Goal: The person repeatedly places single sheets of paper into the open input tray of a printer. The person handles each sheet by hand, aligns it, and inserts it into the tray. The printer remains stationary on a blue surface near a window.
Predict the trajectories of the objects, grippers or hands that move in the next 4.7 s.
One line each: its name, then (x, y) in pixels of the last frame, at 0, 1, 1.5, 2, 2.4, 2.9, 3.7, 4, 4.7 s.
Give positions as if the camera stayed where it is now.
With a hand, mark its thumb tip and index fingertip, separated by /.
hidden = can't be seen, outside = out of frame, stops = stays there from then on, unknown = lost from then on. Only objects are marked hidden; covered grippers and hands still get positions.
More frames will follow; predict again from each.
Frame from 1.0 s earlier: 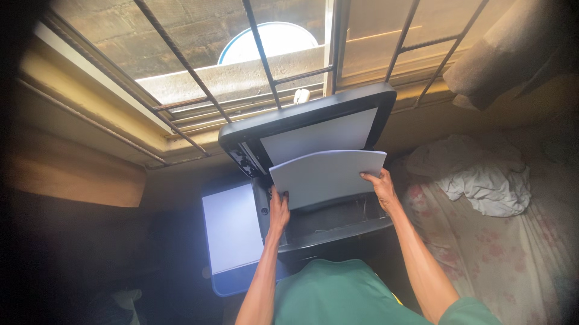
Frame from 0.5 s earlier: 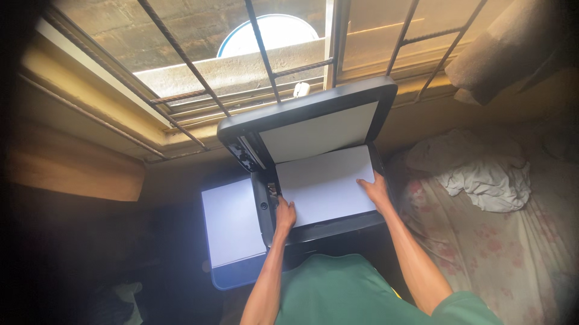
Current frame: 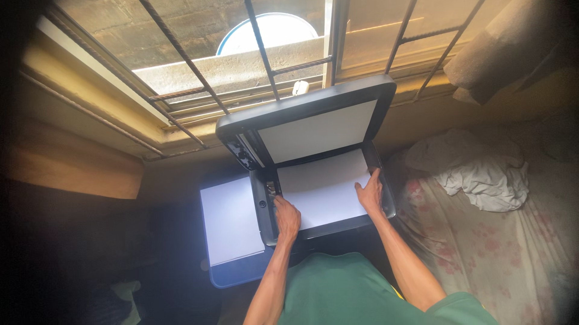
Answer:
left hand: (291, 205)/(281, 199) (286, 202)/(279, 197) (285, 199)/(282, 195) (278, 192)/(279, 188) (279, 190)/(279, 187) (286, 201)/(282, 199) stops
right hand: (356, 183)/(372, 169) (365, 179)/(377, 168) (375, 176)/(374, 176) (371, 166)/(369, 169) (370, 166)/(368, 169) (373, 177)/(371, 175) (364, 183)/(375, 171) stops

